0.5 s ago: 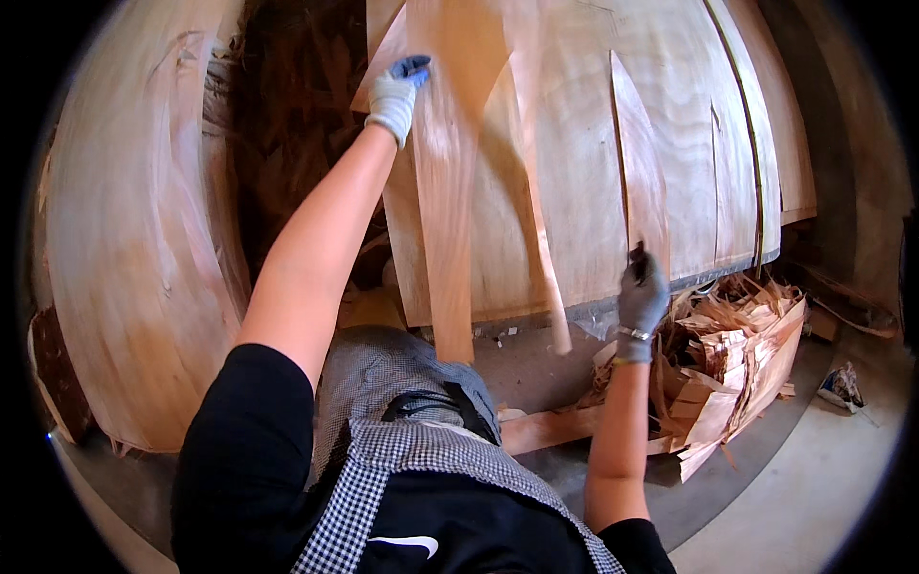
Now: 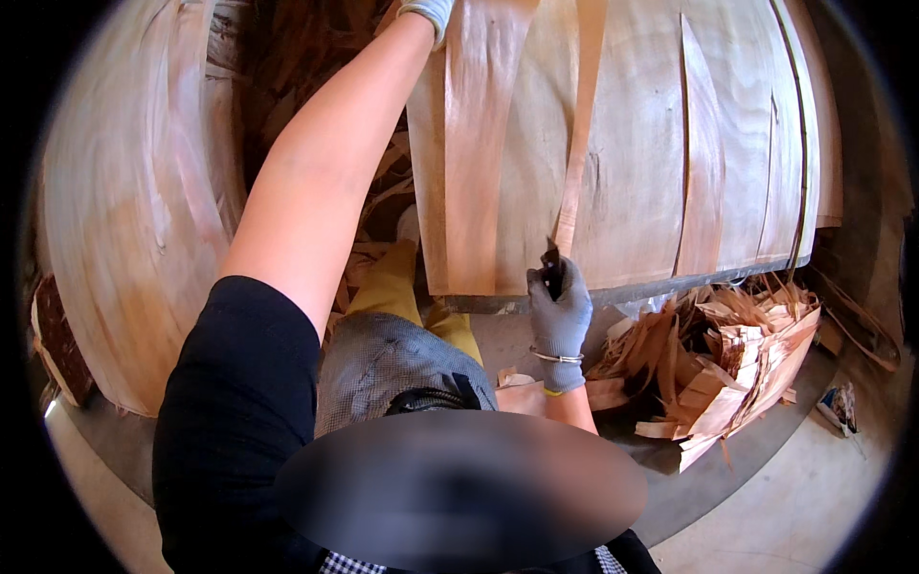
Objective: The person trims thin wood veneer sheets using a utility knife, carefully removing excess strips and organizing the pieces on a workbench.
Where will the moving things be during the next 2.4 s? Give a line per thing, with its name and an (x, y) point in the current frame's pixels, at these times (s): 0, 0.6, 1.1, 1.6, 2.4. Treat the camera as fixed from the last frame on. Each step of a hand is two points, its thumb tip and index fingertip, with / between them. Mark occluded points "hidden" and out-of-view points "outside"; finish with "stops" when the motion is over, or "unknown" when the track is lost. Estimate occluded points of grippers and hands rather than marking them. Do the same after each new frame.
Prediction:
dark utility knife: (551, 267) (483, 254) (480, 112) (471, 349) (496, 261)
forked reddish veneer sheet: (480, 89) (495, 72) stops
left hand: outside (473, 112)/(497, 104) (457, 87)/(483, 69) (475, 128)/(480, 56) (469, 141)/(477, 58)
right hand: (532, 277)/(546, 261) (476, 264)/(480, 257) (478, 142)/(493, 140) (469, 361)/(480, 356) (497, 282)/(507, 278)

